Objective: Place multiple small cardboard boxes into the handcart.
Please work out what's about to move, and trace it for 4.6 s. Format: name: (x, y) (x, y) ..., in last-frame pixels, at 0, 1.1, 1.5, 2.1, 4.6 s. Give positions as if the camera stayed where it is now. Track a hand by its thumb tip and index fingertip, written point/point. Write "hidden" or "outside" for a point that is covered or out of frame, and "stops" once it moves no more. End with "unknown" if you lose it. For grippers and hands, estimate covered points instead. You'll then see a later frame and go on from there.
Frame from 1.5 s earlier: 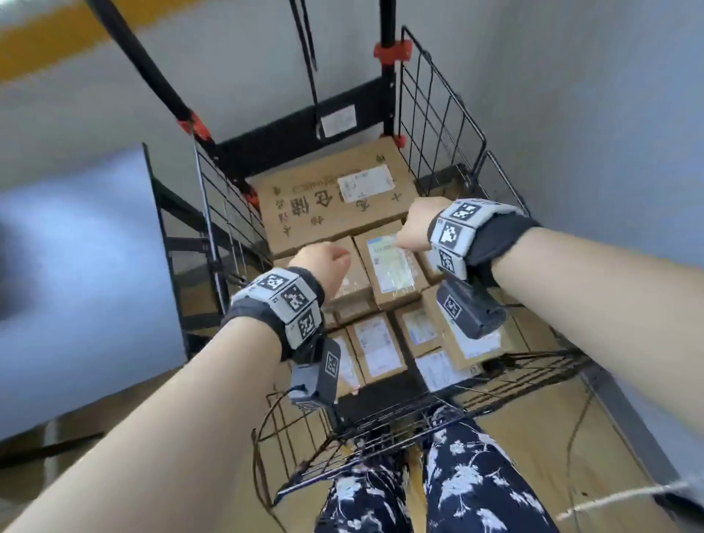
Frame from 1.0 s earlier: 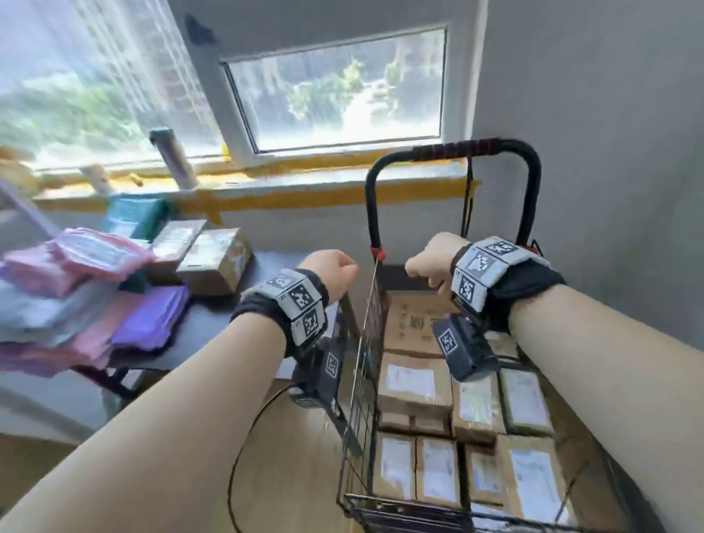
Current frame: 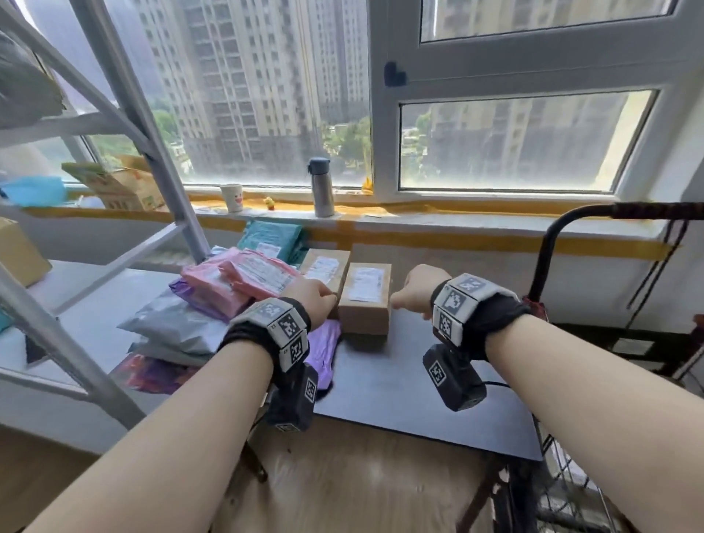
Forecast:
small cardboard box with white label: (365, 297) (373, 283) (386, 261) (596, 335) outside
left hand: (332, 294)/(333, 299) (343, 271)/(341, 282) (384, 249)/(380, 263) (590, 307)/(573, 302) outside
right hand: (395, 298)/(407, 302) (347, 291)/(389, 274) (355, 279)/(418, 246) (637, 331)/(670, 350) outside

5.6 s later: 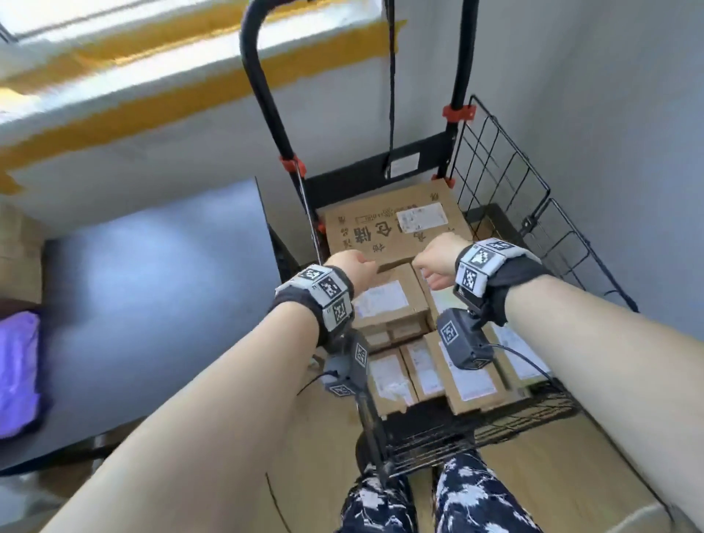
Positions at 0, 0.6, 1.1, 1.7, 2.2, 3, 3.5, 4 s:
small cardboard box with white label: (18, 258) (18, 258) (18, 258) (18, 258) (7, 242) (32, 233) (13, 216) outside
left hand: (374, 261)/(373, 270) (165, 260)/(174, 274) outside outside outside outside outside outside
right hand: (413, 262)/(416, 269) (229, 235)/(236, 238) outside outside outside outside/(54, 207) outside/(44, 223) outside/(25, 272)

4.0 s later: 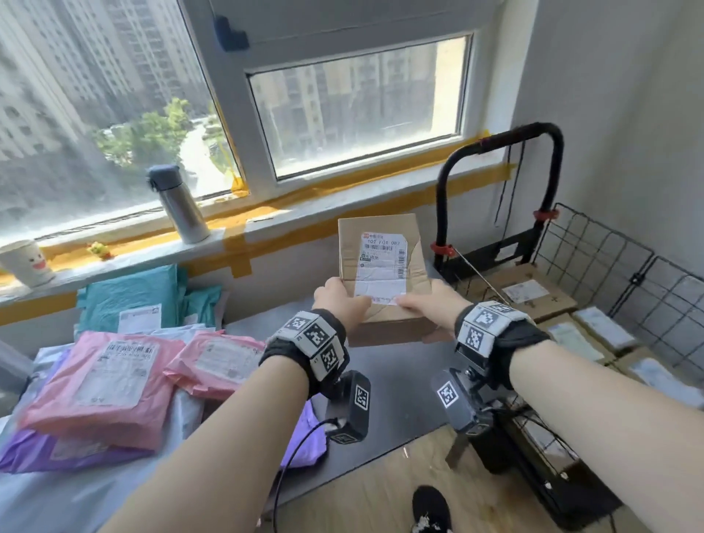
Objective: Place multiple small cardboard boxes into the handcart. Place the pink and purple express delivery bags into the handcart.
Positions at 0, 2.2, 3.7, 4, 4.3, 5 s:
small cardboard box with white label: (384, 275) (581, 406) (573, 421) stops
left hand: (368, 295)/(349, 286) (565, 383)/(563, 396) (582, 309)/(573, 314) (564, 311)/(552, 315) (481, 384)/(465, 383) (246, 421)/(237, 415)
right hand: (390, 299)/(407, 291) (590, 372)/(596, 377) (603, 306)/(593, 312) (591, 301)/(581, 308) (519, 360)/(511, 364) (305, 376)/(303, 363)

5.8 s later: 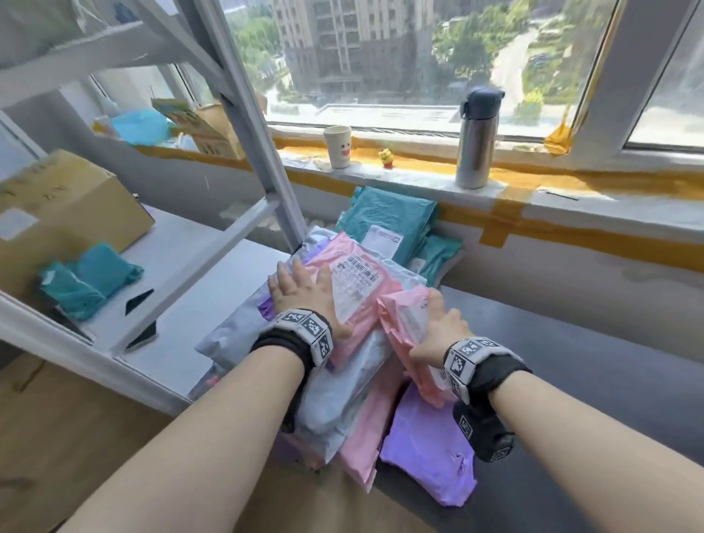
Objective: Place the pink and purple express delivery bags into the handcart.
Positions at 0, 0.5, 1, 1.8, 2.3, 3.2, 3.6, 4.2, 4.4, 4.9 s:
small thick pink delivery bag: (418, 339) (452, 336) (536, 370) hidden hidden outside outside outside outside outside
flat pink delivery bag: (347, 291) (361, 287) (421, 285) outside outside outside outside outside outside outside
left hand: (352, 326)/(321, 259) (334, 334)/(334, 277) (389, 328)/(389, 283) outside unknown
right hand: (412, 352)/(432, 290) (429, 347)/(471, 298) (506, 375)/(585, 344) unknown

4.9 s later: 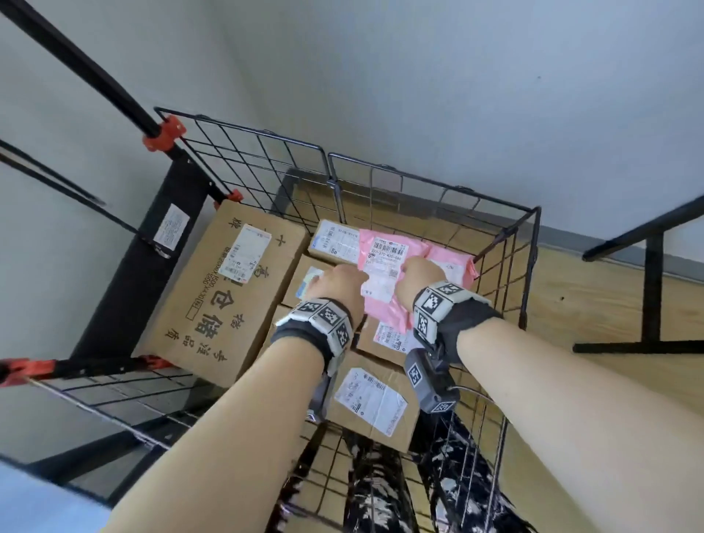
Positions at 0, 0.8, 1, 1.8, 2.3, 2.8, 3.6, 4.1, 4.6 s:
thick purple delivery bag: outside outside outside outside outside outside hidden outside (441, 399)
flat purple delivery bag: hidden hidden hidden hidden hidden hidden hidden outside (260, 314)
left hand: (350, 300)/(366, 282) outside outside unknown
right hand: (404, 282)/(403, 273) outside/(216, 522) outside outside outside outside unknown

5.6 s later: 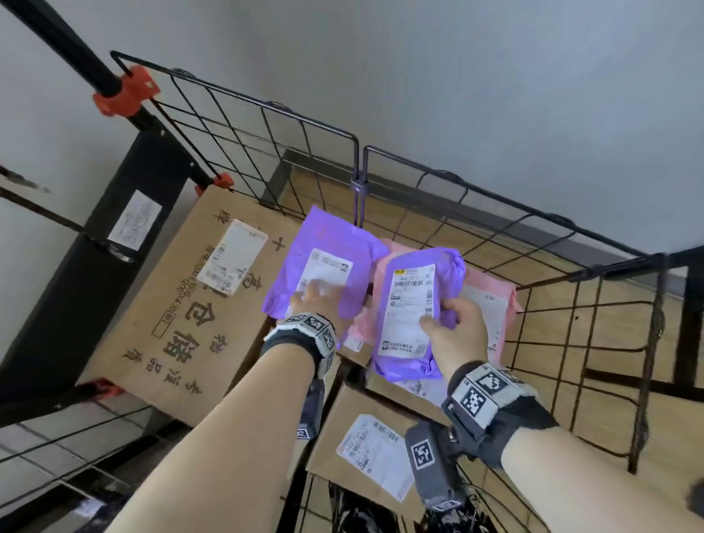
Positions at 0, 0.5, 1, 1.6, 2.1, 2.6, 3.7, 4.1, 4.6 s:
thick purple delivery bag: (414, 312) (354, 283) (345, 277) (356, 295) (356, 295) (356, 295) hidden hidden hidden
flat purple delivery bag: (326, 267) (304, 263) (304, 263) (304, 263) (304, 263) hidden hidden hidden hidden
left hand: (350, 317)/(338, 285) (327, 278)/(324, 284) (341, 319)/(355, 274) (324, 320)/(326, 282) (292, 424)/(278, 400) unknown
right hand: (425, 321)/(436, 304) (356, 291)/(371, 288) (389, 333)/(389, 286) (385, 336)/(397, 310) (414, 419)/(411, 407) unknown

